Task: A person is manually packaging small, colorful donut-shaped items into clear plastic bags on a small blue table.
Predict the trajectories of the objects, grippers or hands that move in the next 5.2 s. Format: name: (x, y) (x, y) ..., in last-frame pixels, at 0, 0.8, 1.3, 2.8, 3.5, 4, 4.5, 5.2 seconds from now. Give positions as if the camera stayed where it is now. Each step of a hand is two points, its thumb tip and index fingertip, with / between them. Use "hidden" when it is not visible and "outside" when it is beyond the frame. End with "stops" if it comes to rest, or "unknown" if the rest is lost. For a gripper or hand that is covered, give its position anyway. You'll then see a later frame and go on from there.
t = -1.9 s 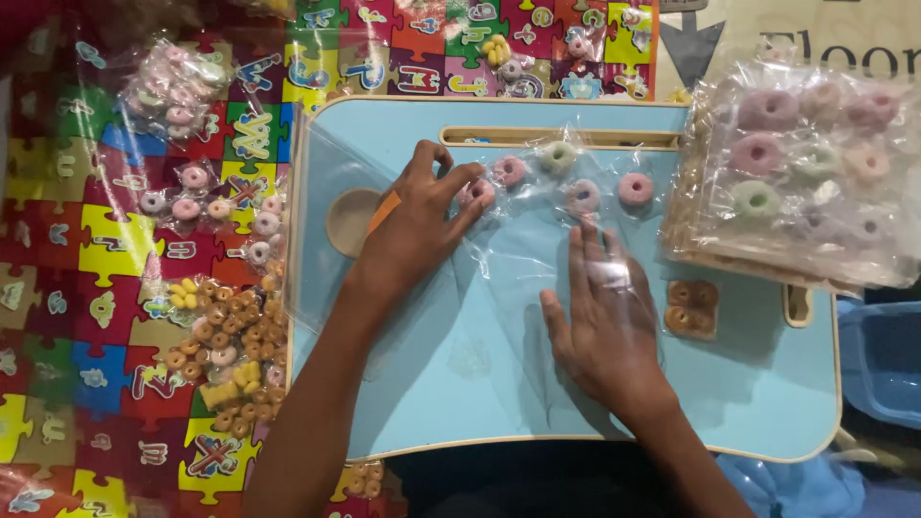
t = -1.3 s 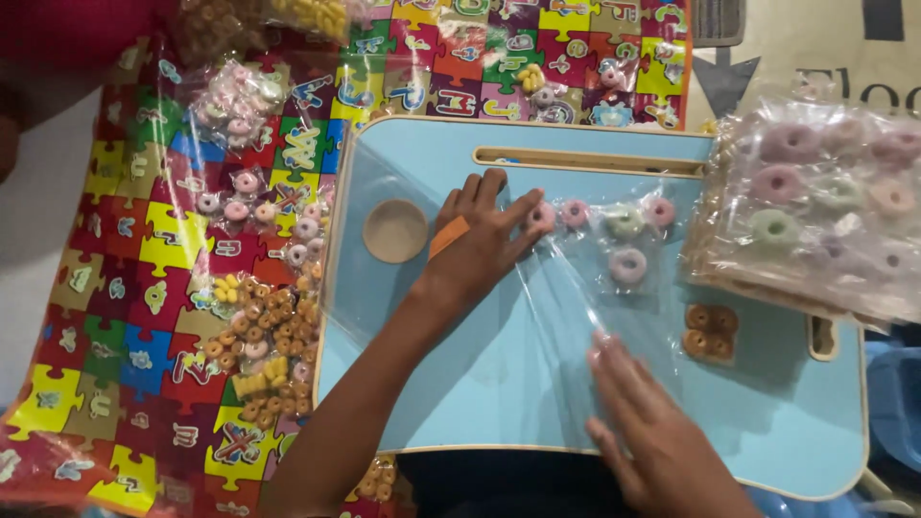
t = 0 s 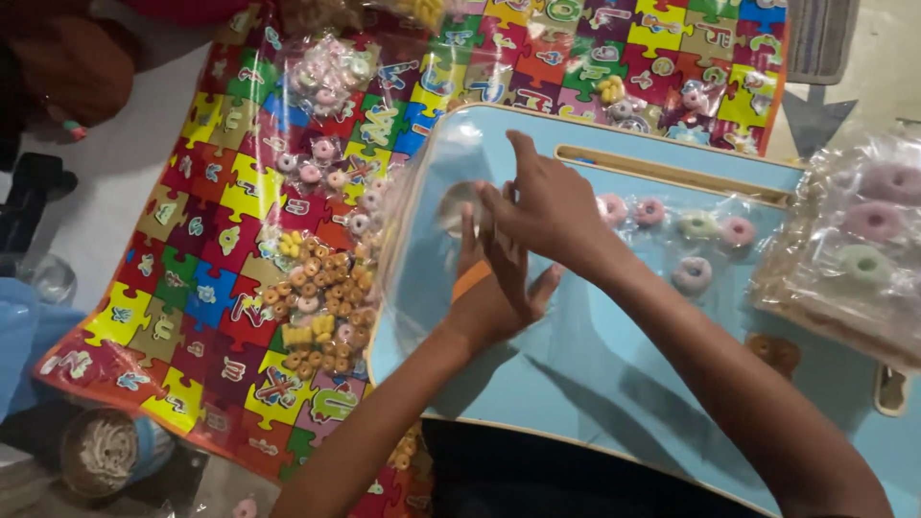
stack of empty clear plastic bags: (458, 237) (474, 185) (498, 181) (484, 177) stops
wrapped pink donut: (737, 232) (737, 232) (737, 232) (718, 246) (738, 241) (716, 289) (583, 353) (573, 348)
left hand: (563, 276)/(535, 200) (574, 289)/(574, 221) (436, 204)/(404, 170) (614, 247)/(646, 211) (599, 255)/(635, 224) (598, 236)/(631, 198) (376, 219)/(350, 195) (365, 229)/(366, 226)
right hand: (489, 191)/(512, 140) (527, 157)/(543, 169) (565, 131)/(570, 121) (721, 303)/(734, 235) (738, 269)/(750, 257) (721, 308)/(750, 295) (588, 386)/(602, 346) (573, 379)/(590, 348)

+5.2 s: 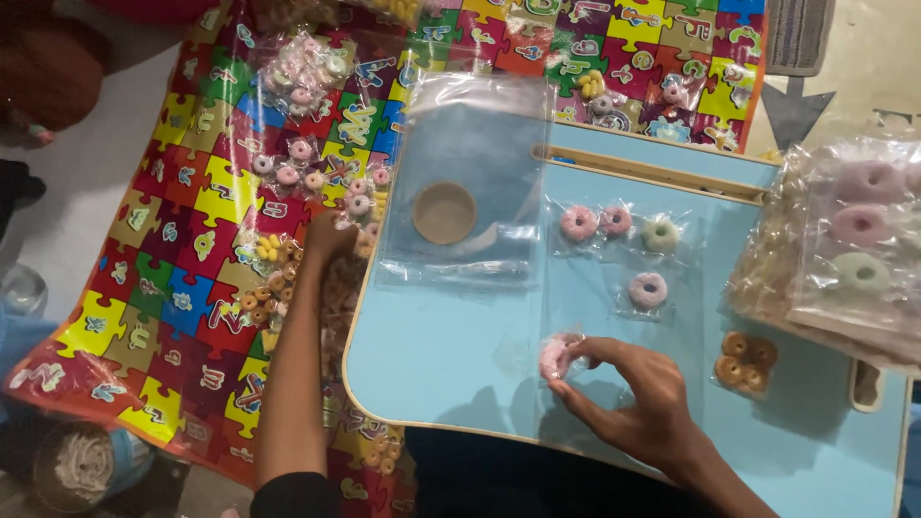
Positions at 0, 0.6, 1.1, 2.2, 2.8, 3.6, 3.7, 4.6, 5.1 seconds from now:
wrapped pink donut: (557, 357) (631, 333) (909, 196) hidden (678, 480) (649, 363) (629, 352) (617, 303) (617, 303)
wrapped pale lilac donut: hidden hidden hidden (710, 298) (735, 290) stops
left hand: (350, 233)/(351, 230) (352, 175)/(340, 160) (896, 126)/(907, 123) (628, 142)/(674, 79) (603, 385)/(603, 381) (647, 421)/(643, 411) (649, 425)/(647, 417) (603, 269)/(618, 210) (600, 271)/(618, 214)
right hand: (559, 387)/(574, 355) (622, 356)/(690, 258) (868, 231)/(859, 161) (675, 352)/(680, 304) (674, 496)/(675, 480) (635, 448)/(633, 405) (630, 458)/(623, 393) (589, 380)/(625, 308) (594, 355)/(648, 292)

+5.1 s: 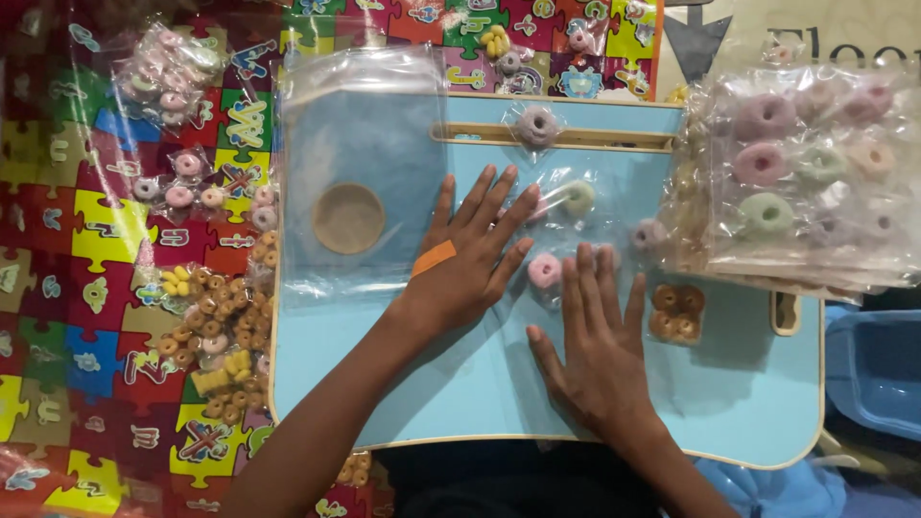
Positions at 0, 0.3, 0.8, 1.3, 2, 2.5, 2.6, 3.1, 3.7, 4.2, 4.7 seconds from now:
clear plastic bag with pastel donuts: (550, 285) (556, 293) (564, 292) (552, 290) (561, 290) (562, 289) (565, 290) (556, 293) (562, 300) (560, 300) (548, 292)
wrapped pale lilac donut: (649, 235) (649, 235) (649, 235) (635, 240) (631, 250) (647, 235) (662, 237) (670, 407) (642, 362) (594, 337) (540, 309)
packet of four brown donuts: (676, 312) (676, 312) (676, 312) (676, 312) (676, 312) (676, 312) (676, 312) (676, 312) (685, 328) stops
left hand: (525, 246)/(533, 185) (526, 249)/(534, 187) (522, 247)/(529, 188) (509, 244)/(517, 187) (512, 239)/(518, 180) (517, 239)/(522, 181) (518, 239)/(522, 181) (588, 383)/(578, 355) (600, 367)/(586, 358) (613, 368)/(603, 362) (498, 249)/(502, 217)
right hand: (532, 330)/(573, 259) (536, 360)/(560, 290) (535, 389)/(572, 314) (645, 281)/(664, 234) (625, 305)/(659, 245) (637, 292)/(677, 247) (651, 306)/(696, 250) (728, 441)/(702, 410) (665, 446)/(673, 375) (603, 448)/(605, 385) (570, 380)/(574, 317)

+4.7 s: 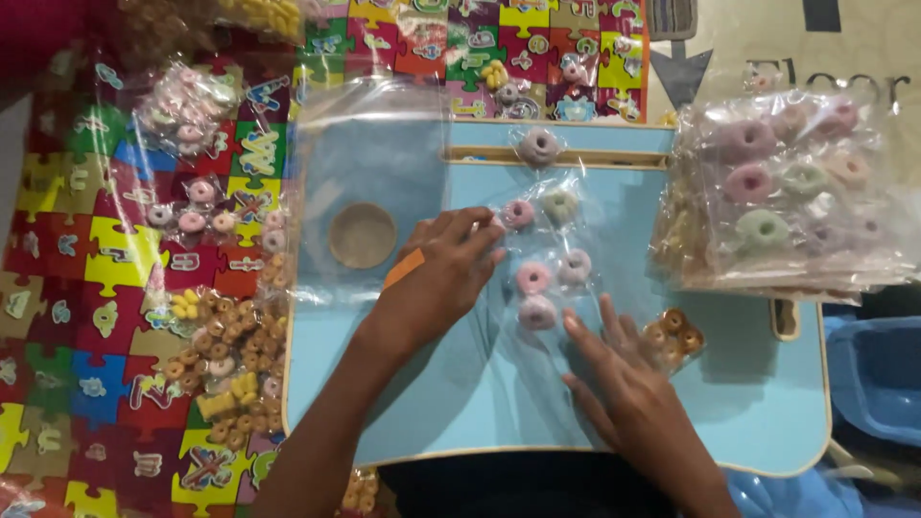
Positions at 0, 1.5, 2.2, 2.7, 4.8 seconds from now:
wrapped pink donut: (534, 278) (534, 278) (547, 259) (546, 264) (541, 265)
wrapped pale lilac donut: (537, 312) (515, 289) (513, 286) (509, 283) (503, 282)
left hand: (496, 258)/(500, 229) (514, 292)/(510, 218) (506, 290)/(535, 229) (499, 276)/(513, 217) (225, 204)/(183, 182)
right hand: (566, 385)/(569, 322) (562, 346)/(595, 293) (556, 347)/(563, 282) (527, 362)/(516, 304) unknown

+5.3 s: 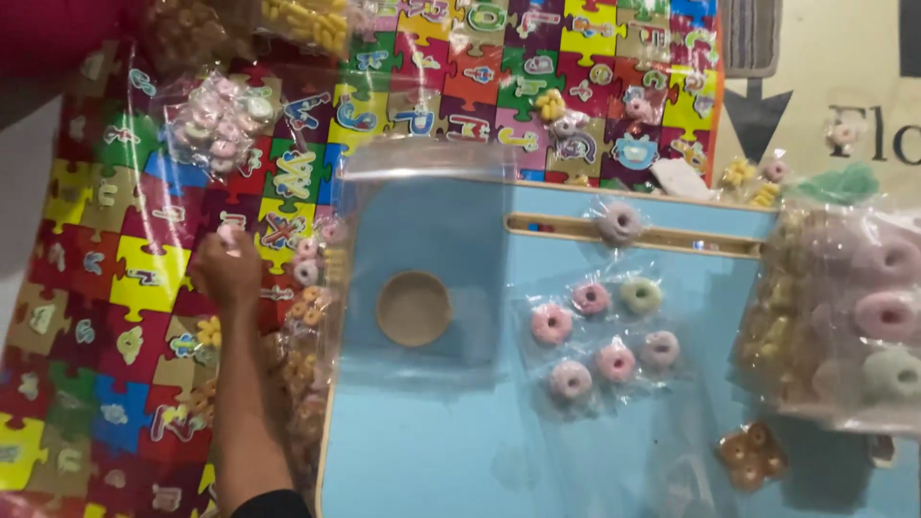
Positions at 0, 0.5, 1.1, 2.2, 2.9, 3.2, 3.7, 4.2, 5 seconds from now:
clear plastic bag with pastel donuts: (616, 381) (616, 381) (616, 381) (616, 381) (611, 395) (611, 398) (612, 401) (619, 405) (634, 407)
wrapped lavender donut: hidden hidden (777, 249) (771, 274) stops
wrapped pink donut: hidden hidden (749, 357) outside outside outside (737, 505) (746, 473) outside
wrapped peach donut: (615, 325) (615, 325) (615, 325) (615, 325) (615, 325) (615, 325) (615, 325) (615, 325) (578, 280)
wrapped pink donut: (219, 230) (219, 230) (219, 230) (219, 230) (219, 230) (219, 230) (219, 230) (219, 230) (504, 211)
left hand: (235, 231)/(230, 245) (641, 494)/(619, 470) (694, 366)/(726, 320) (551, 280)/(554, 211) (676, 506)/(660, 509) (690, 516)/(670, 509) outside/(663, 475) (625, 422)/(642, 346) (501, 295)/(582, 239)

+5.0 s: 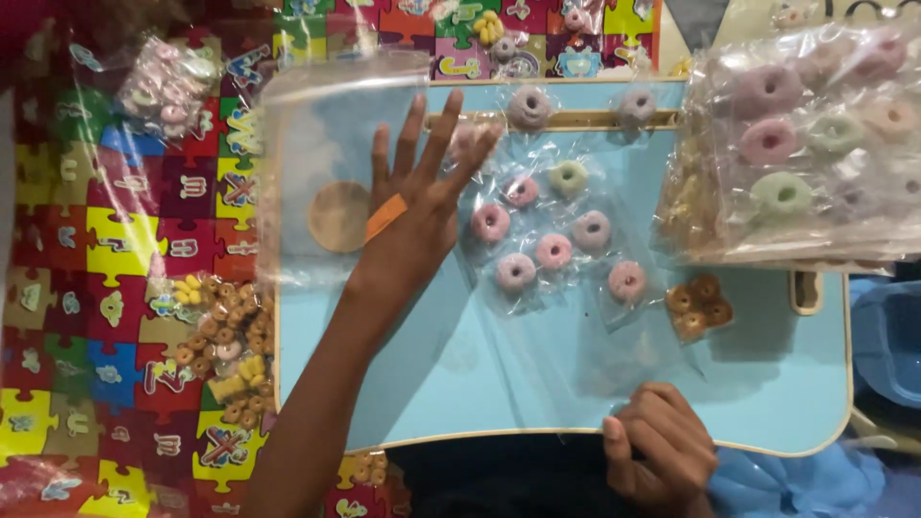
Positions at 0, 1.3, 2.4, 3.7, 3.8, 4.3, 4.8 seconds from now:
wrapped peach donut: (472, 144) (615, 379) (706, 367) (606, 336) (603, 335) (580, 327) (576, 294)
wrapped pink donut: (460, 138) hidden (481, 157) (472, 164) stops
left hand: (437, 194)/(496, 124) (581, 397)/(634, 329) (499, 204)/(469, 124) (607, 404)/(618, 378) (621, 395)/(614, 380) (547, 255)/(547, 187) (539, 256)/(545, 194)
right hand: (611, 415)/(611, 444) (618, 396)/(628, 365) (726, 388)/(728, 372) (620, 448)/(610, 379) (608, 425)/(600, 384) (591, 395)/(587, 356) (566, 382)/(581, 317)

